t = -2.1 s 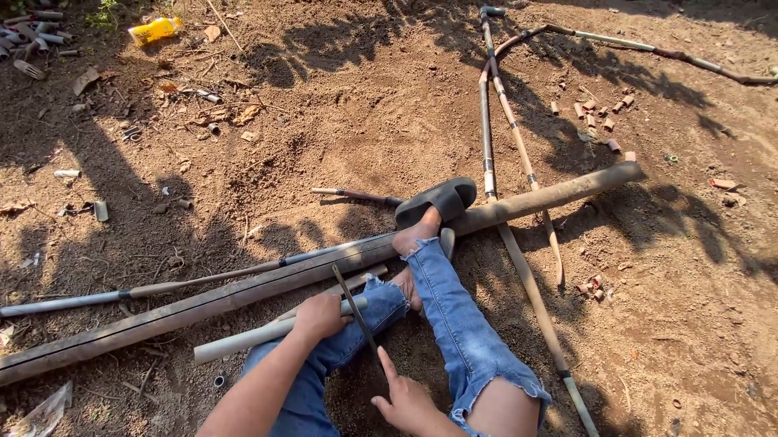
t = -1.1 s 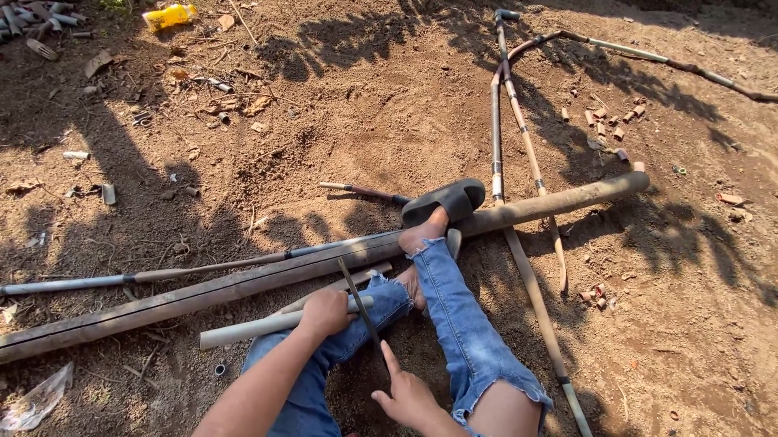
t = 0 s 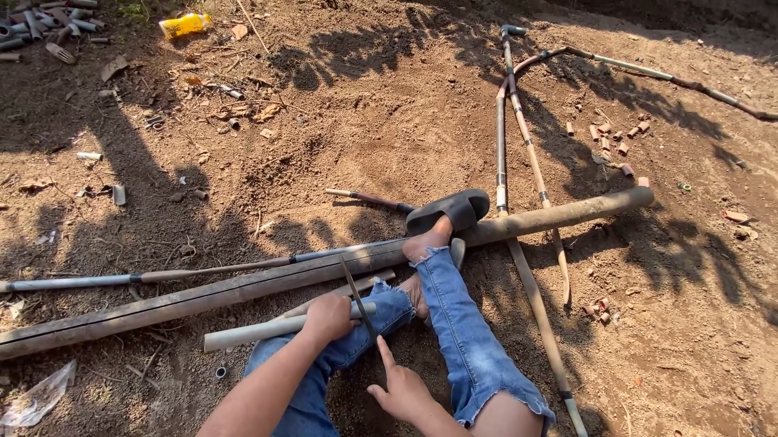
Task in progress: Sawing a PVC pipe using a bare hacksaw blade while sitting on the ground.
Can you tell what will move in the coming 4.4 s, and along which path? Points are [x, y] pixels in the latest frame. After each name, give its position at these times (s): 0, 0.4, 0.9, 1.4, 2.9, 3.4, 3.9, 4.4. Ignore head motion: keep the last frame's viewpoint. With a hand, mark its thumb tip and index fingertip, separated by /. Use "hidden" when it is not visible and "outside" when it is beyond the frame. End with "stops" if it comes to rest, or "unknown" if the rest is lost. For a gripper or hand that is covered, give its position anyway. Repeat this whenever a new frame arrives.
hacksaw blade with black grip: [363, 313] [365, 318] [366, 336] [383, 339] [367, 300] [366, 308] [370, 320] [374, 331]
right hand: [375, 388]/[383, 335] [381, 403]/[389, 349] [386, 415]/[384, 367] [400, 411]/[403, 368] [386, 385]/[391, 336] [386, 392]/[390, 344] [388, 408]/[393, 355] [387, 421]/[397, 366]

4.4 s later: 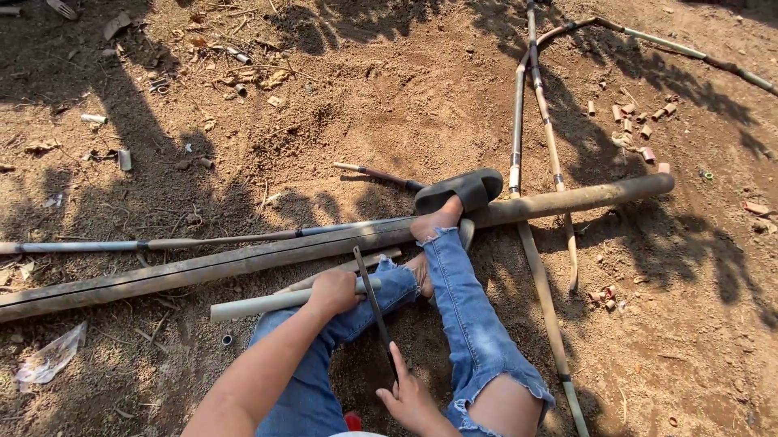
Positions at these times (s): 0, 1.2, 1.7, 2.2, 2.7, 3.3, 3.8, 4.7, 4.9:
hacksaw blade with black grip: [376, 307] [376, 314] [374, 305] [370, 297] [371, 298] [369, 297] [373, 308] [370, 298] [377, 332]
right hand: [384, 392]/[397, 342] [384, 400]/[397, 347] [383, 385]/[394, 334] [381, 371]/[391, 322] [378, 365]/[388, 317] [377, 370]/[386, 320] [393, 384]/[391, 339] [387, 367]/[389, 346] [395, 407]/[395, 380]

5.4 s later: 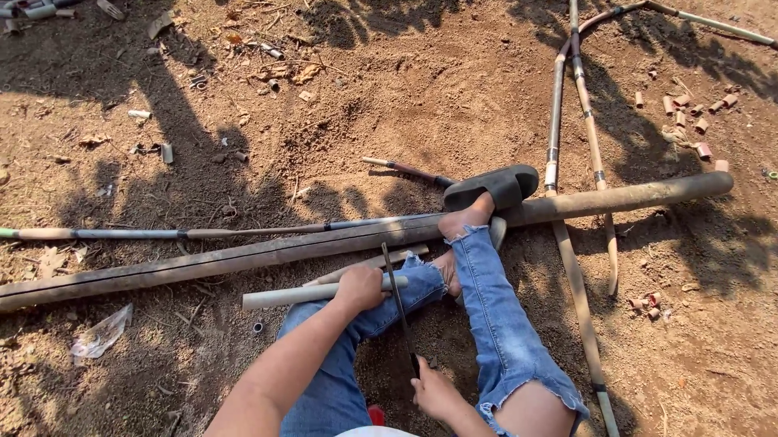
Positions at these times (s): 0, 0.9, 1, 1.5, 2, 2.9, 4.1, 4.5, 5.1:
hacksaw blade with black grip: [400, 307] [399, 296] [398, 292] [402, 294] [399, 301] [393, 276] [392, 297] [395, 306] [396, 313]
short light grey PVC pipe: [325, 291] [323, 293] [324, 296] [321, 275] [317, 281] [316, 280] [324, 294] stops
left hand: [386, 293]/[372, 283] [387, 293]/[374, 280] [388, 297]/[374, 284] [388, 275]/[376, 259] [384, 279]/[363, 268] [383, 279]/[364, 267] [381, 299]/[365, 291] [379, 292]/[365, 284] [379, 293]/[365, 285]
right hand: [416, 382]/[415, 362] [417, 374]/[422, 357] [414, 361]/[417, 345] [418, 376]/[412, 358] [419, 389]/[416, 374] [408, 350]/[411, 334] [400, 357]/[398, 342] [407, 368]/[403, 355] [409, 375]/[404, 359]

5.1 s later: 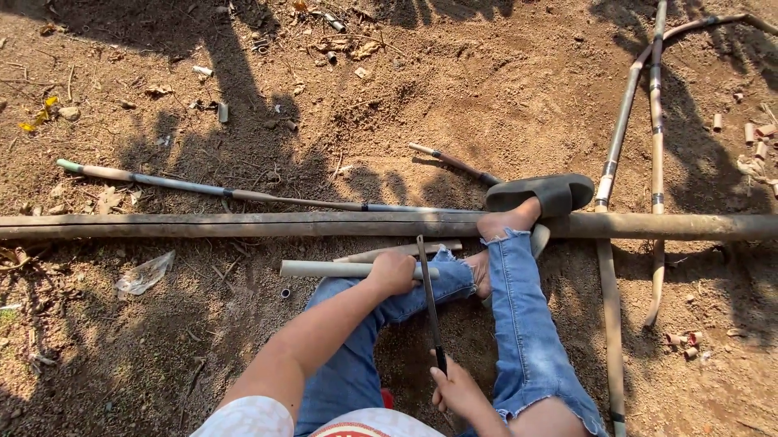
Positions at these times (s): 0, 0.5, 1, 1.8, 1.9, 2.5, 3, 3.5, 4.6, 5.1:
hacksaw blade with black grip: [432, 305] [430, 311] [431, 302] [430, 301] [427, 287] [428, 292] [426, 299] [429, 307] [431, 304] [430, 289]
right hand: [437, 370]/[433, 352] [435, 379]/[432, 361] [436, 370]/[453, 330] [441, 369]/[448, 329] [438, 355]/[442, 314] [433, 357]/[443, 319] [426, 370]/[440, 327] [425, 382]/[446, 338] [426, 378]/[448, 334] [422, 358]/[444, 316]

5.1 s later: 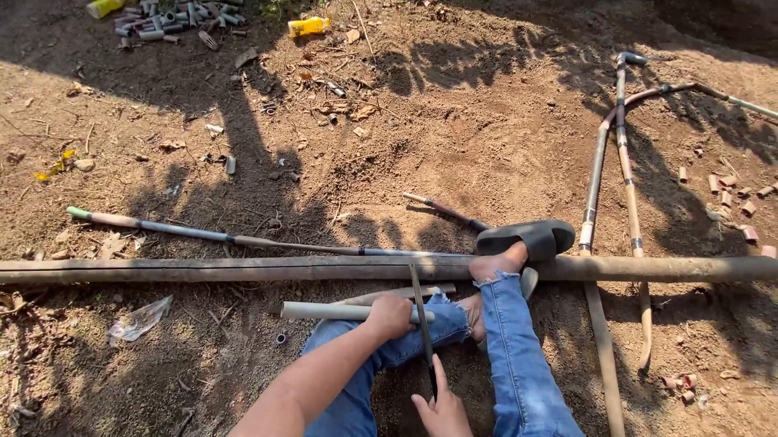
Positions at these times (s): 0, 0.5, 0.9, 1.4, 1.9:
hacksaw blade with black grip: [424, 328] [425, 323] [425, 335] stops
right hand: [417, 399]/[439, 355] [415, 386]/[438, 343] [421, 410]/[439, 365] [434, 416]/[444, 371] [426, 400]/[436, 369]

